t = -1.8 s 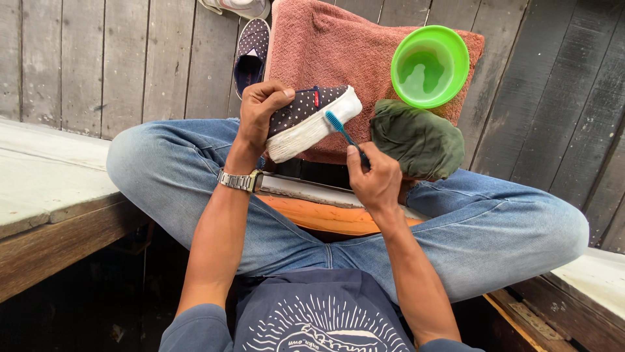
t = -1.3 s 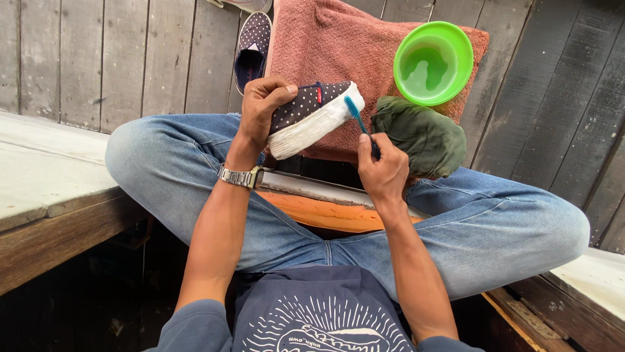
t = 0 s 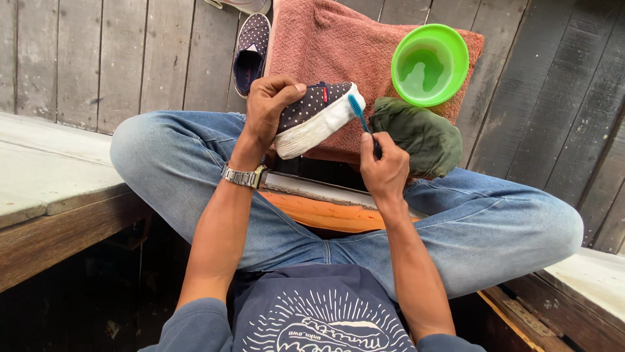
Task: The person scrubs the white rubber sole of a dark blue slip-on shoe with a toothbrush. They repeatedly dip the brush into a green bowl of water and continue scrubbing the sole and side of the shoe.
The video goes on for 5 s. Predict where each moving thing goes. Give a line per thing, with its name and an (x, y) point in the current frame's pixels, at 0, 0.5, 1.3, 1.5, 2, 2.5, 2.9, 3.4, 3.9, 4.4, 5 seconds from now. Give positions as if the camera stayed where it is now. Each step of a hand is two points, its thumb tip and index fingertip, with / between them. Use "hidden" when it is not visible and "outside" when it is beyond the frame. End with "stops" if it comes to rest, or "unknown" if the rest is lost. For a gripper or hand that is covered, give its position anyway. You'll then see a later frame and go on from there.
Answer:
dark blue polka-dot slip-on shoe: (315, 117) (314, 118) (316, 118) (315, 119) (315, 118) (315, 119) (319, 120) (328, 121) (334, 121) stops
teal toothbrush: (365, 125) (348, 142) (355, 131) (363, 126) (357, 133) (350, 142) (345, 150) (362, 149) (350, 167) (361, 156) (363, 161)
left hand: (306, 89)/(304, 100) (302, 86)/(301, 98) (303, 89)/(303, 99) (302, 89)/(302, 98) (304, 89)/(303, 99) (302, 90)/(301, 100) (310, 91)/(309, 101) (323, 85)/(325, 95) (335, 87)/(336, 98) stops
right hand: (368, 137)/(366, 147) (352, 147)/(352, 156) (361, 142)/(361, 151) (362, 140)/(362, 147) (363, 142)/(364, 150) (352, 153)/(354, 160) (348, 160)/(346, 169) (366, 160)/(368, 168) (358, 174)/(367, 173) (366, 171)/(378, 170) (372, 176)/(383, 178)

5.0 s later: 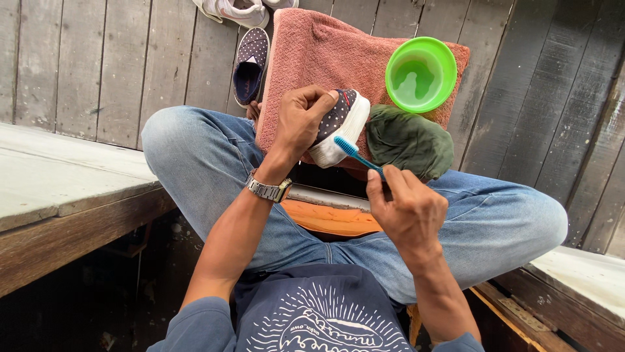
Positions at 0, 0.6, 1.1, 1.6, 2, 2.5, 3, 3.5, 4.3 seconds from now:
dark blue polka-dot slip-on shoe: (338, 125) (337, 124) (339, 128) (324, 126) (321, 126) (318, 123) (317, 124) (313, 124) (311, 120)
teal toothbrush: (363, 160) (380, 160) (353, 173) (342, 162) (347, 154) (345, 150) (358, 142) (355, 133) (374, 126)
left hand: (336, 94)/(337, 104) (334, 94)/(336, 103) (334, 97)/(337, 106) (314, 101)/(317, 109) (312, 100)/(312, 109) (304, 99)/(303, 108) (300, 99)/(299, 109) (296, 100)/(294, 108) (288, 96)/(286, 104)
right hand: (372, 174)/(382, 177) (383, 175)/(388, 177) (358, 179)/(366, 180) (346, 169)/(345, 176) (347, 163)/(345, 171) (347, 157)/(345, 166) (358, 147)/(356, 157) (359, 142)/(351, 154) (371, 137)/(359, 148)

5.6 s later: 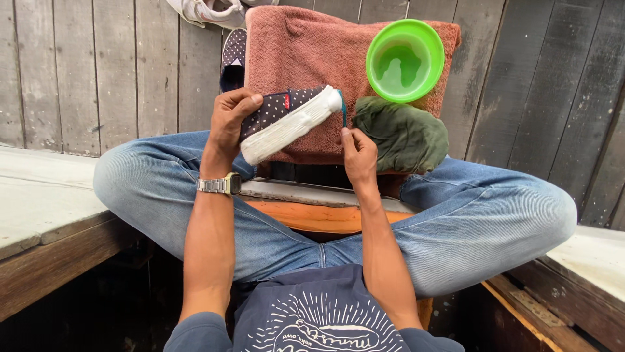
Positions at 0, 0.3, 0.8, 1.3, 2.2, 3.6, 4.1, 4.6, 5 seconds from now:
dark blue polka-dot slip-on shoe: (288, 121) (286, 121) (275, 121) stops
teal toothbrush: (345, 117) (344, 123) (336, 124) (344, 124) (338, 126) (331, 131) (333, 128) stops
left hand: (260, 101)/(259, 108) (258, 99)/(259, 110) (237, 99)/(237, 108) (243, 102)/(244, 107) stops
right hand: (347, 130)/(338, 142) (346, 134)/(340, 145) (342, 134)/(336, 144) (344, 135)/(340, 144) (342, 139)/(337, 149) (335, 141)/(332, 151) stops

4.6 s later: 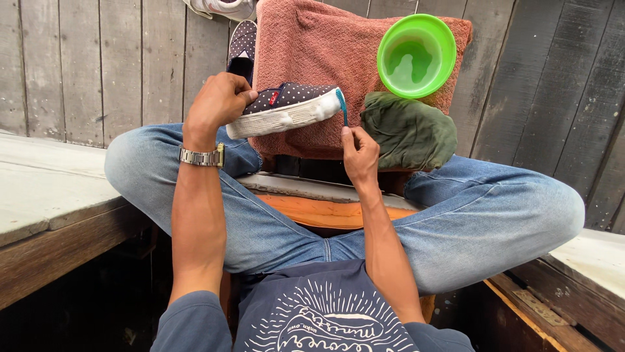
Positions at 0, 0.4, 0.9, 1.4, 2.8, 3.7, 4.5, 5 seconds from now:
dark blue polka-dot slip-on shoe: (284, 109) (283, 109) (290, 108) (297, 108) (299, 110) (316, 107) (326, 105) (335, 109)
teal toothbrush: (346, 117) (345, 118) (349, 119) (355, 118) (332, 132) (348, 130) (360, 130) (365, 136)
left hand: (254, 95)/(255, 99) (253, 93)/(254, 98) (266, 83)/(268, 90) (285, 76)/(274, 92) (288, 79)/(281, 95) (320, 74)/(320, 84) (306, 45)/(313, 27) (316, 41)/(323, 18)
right hand: (349, 127)/(342, 139) (345, 128)/(339, 140) (351, 132)/(346, 145) (356, 134)/(355, 151) (336, 144)/(336, 151) (351, 148)/(346, 162) (358, 148)/(351, 164) (366, 157)/(361, 167)

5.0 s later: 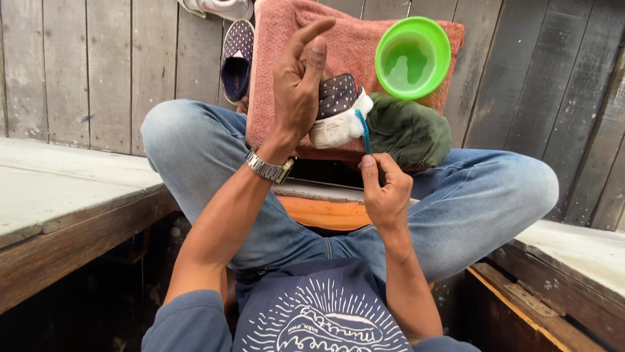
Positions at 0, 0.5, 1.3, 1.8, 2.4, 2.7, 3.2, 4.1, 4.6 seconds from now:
teal toothbrush: (366, 138) (357, 151) (368, 142) (359, 150) (361, 150) (363, 150) (365, 147) (352, 159) (378, 141)
left hand: (321, 44)/(329, 21) (322, 46)/(324, 20) (313, 48)/(310, 23) (316, 50)/(315, 24) (317, 51)/(315, 23) (315, 52)/(313, 24) (310, 48)/(307, 22) stops
right hand: (367, 158)/(362, 168) (367, 165)/(370, 170) (372, 158)/(377, 166) (360, 164)/(367, 166) (363, 164)/(369, 166) (367, 162)/(372, 168) (364, 162)/(368, 172) (361, 171)/(367, 176) (376, 159)/(384, 166)

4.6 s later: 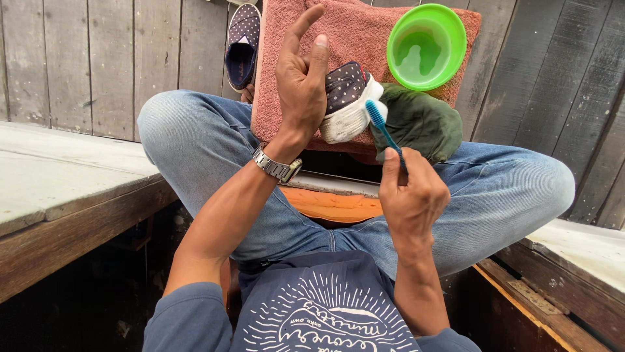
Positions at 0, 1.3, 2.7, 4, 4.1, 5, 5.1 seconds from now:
dark blue polka-dot slip-on shoe: (349, 102) (345, 102) (321, 104) (311, 107) stops
teal toothbrush: (388, 136) (365, 144) (350, 130) (346, 125) (348, 127) (350, 125) (361, 120)
left hand: (322, 41)/(317, 10) (314, 43)/(307, 13) (279, 48)/(282, 28) (269, 49)/(272, 31) stops
right hand: (386, 155)/(393, 162) (367, 160)/(372, 160) (350, 147)/(347, 157) (352, 137)/(348, 143) (349, 140)/(347, 144) (352, 140)/(350, 146) (359, 134)/(357, 144)

